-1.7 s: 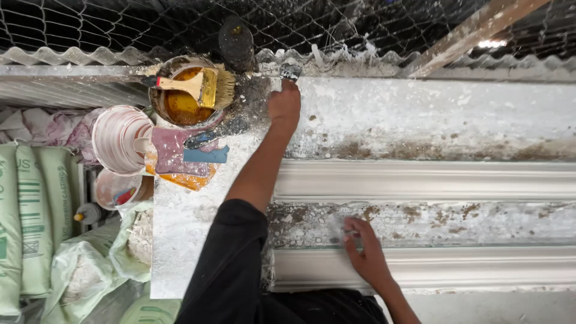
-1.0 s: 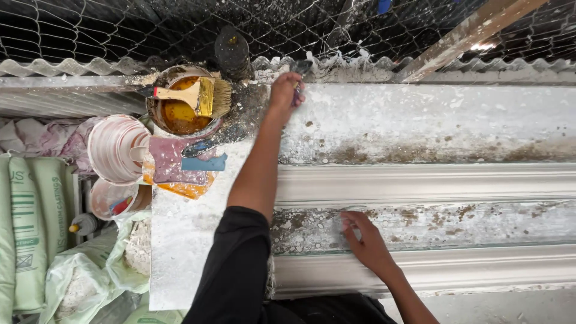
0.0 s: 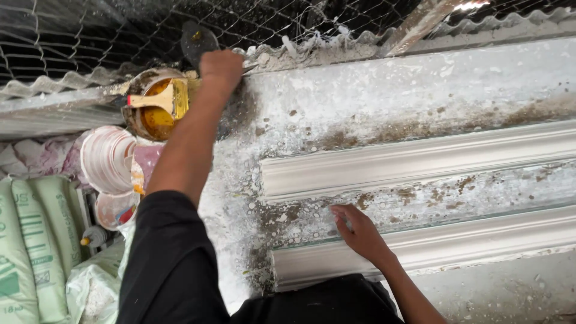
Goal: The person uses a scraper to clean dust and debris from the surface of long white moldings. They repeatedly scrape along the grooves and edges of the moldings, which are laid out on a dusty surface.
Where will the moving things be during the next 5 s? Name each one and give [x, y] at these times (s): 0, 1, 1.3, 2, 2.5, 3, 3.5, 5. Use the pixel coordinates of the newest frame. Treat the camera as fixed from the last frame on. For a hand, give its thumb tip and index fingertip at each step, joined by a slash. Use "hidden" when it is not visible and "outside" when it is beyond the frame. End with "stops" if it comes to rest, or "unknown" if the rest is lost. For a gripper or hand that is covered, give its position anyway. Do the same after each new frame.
metal scraper with purple handle: [245, 67] hidden hidden [268, 73] [250, 140] [321, 225] [339, 138] [302, 134]
left hand: [233, 67]/[233, 67] [234, 67]/[234, 64] [271, 64]/[273, 60] [264, 74]/[272, 74] [259, 166]/[234, 143] [325, 243]/[323, 230] [326, 155]/[320, 138] [294, 138]/[290, 132]
right hand: [337, 220]/[332, 208] [333, 218]/[329, 207] [331, 219]/[327, 209] [335, 220]/[332, 209] [345, 219]/[342, 209] [336, 249]/[321, 219] [353, 147]/[342, 133] [425, 191]/[450, 180]

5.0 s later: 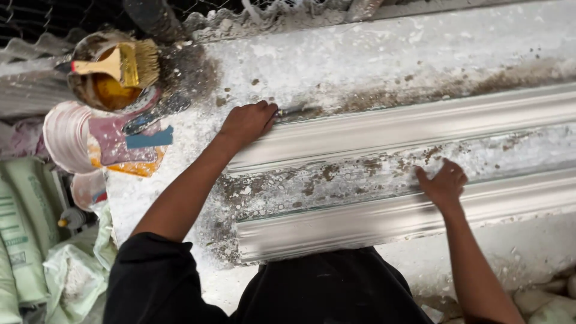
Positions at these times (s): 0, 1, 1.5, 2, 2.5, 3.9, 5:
metal scraper with purple handle: [283, 112] [494, 88] outside outside outside outside outside
left hand: [274, 116]/[271, 110] [481, 90]/[479, 84] outside outside outside outside outside
right hand: [415, 170]/[442, 157] [441, 184]/[462, 171] outside outside outside outside outside

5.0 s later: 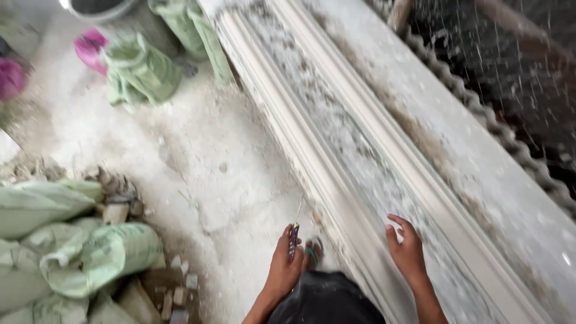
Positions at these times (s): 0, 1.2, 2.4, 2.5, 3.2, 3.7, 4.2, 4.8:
metal scraper with purple handle: [295, 229] [315, 25] [295, 7] [300, 16] [298, 10] [298, 9] [304, 7] [316, 37]
left hand: [299, 243]/[292, 223] [320, 38]/[312, 32] [301, 16]/[295, 14] [305, 26]/[299, 24] [301, 19]/[293, 15] [291, 11]/[293, 12] [294, 6]/[305, 4] [305, 35]/[318, 33]
right hand: [389, 226]/[390, 216] [360, 74]/[373, 64] [363, 85]/[375, 76] [362, 85]/[374, 76] [362, 84]/[374, 76] [353, 96]/[368, 92] [348, 136]/[372, 158] [343, 138]/[366, 160]

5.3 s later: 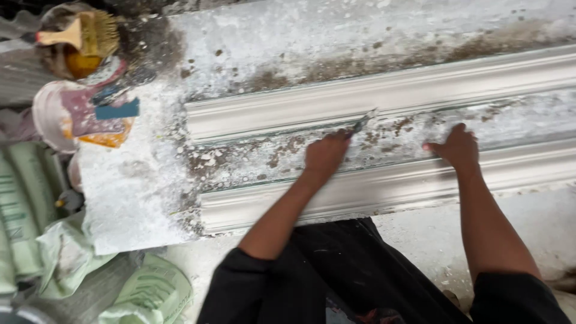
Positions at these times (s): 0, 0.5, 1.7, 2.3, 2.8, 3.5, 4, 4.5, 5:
metal scraper with purple handle: [355, 129] [301, 129] [501, 117] [502, 83] [472, 111] [469, 121] [477, 115] [467, 113] [466, 119]
left hand: [351, 140]/[342, 133] [292, 139]/[286, 133] [495, 126]/[479, 124] [498, 96]/[483, 101] [467, 128]/[452, 126] [464, 134]/[449, 132] [470, 126]/[457, 119] [463, 129]/[450, 120] [459, 132]/[446, 124]
right hand: [421, 148]/[465, 124] [424, 145]/[462, 129] [549, 145]/[548, 134] outside [529, 108]/[545, 92] [527, 108]/[529, 105] [493, 110]/[511, 104] [513, 102]/[524, 95] outside

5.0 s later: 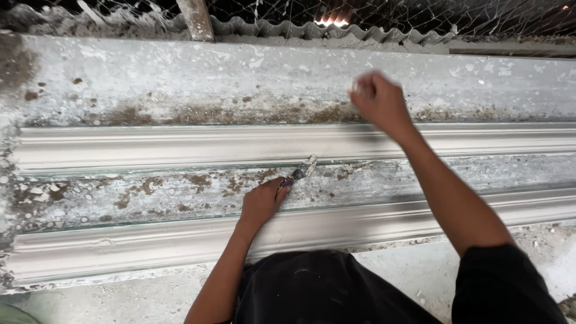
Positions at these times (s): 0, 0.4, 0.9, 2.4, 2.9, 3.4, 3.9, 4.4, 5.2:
metal scraper with purple handle: [295, 176] [290, 175] [287, 170] [341, 171] [322, 170] [411, 166] [372, 162] [379, 158] [440, 160]
left hand: [287, 188]/[283, 180] [283, 188]/[279, 181] [277, 181]/[272, 173] [338, 181]/[327, 175] [319, 178]/[309, 171] [407, 170]/[395, 169] [371, 173]/[358, 168] [379, 167]/[368, 162] [438, 169]/[426, 165]
right hand: [350, 94]/[359, 88] [346, 77]/[348, 77] [373, 183]/[382, 176] [454, 175]/[462, 164] [444, 184]/[470, 169] [447, 187]/[470, 171] [470, 176]/[478, 168] [497, 169]/[516, 159] [498, 173]/[516, 168]

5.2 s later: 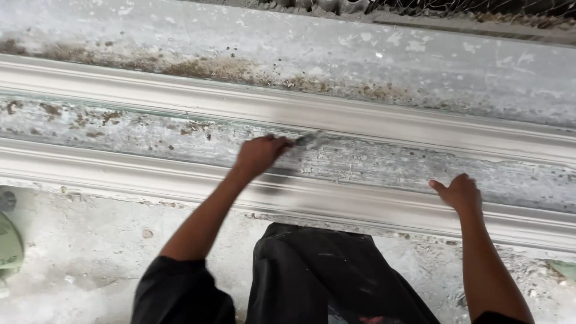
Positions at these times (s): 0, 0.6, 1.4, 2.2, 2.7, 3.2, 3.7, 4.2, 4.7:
metal scraper with purple handle: [299, 141] [362, 149] [317, 142] [437, 158] [374, 156] [416, 153] [430, 162] [497, 165] [449, 158]
left hand: [288, 149]/[285, 144] [353, 157]/[346, 153] [308, 148]/[302, 145] [431, 165]/[424, 156] [369, 165]/[363, 156] [410, 160]/[405, 155] [428, 169]/[416, 162] [490, 172]/[475, 166] [443, 166]/[431, 161]
right hand: [427, 183]/[460, 184] [418, 183]/[453, 181] [424, 181]/[462, 174] [562, 199]/[562, 191] [564, 201]/outside [559, 201]/outside [561, 201]/[570, 193] stops

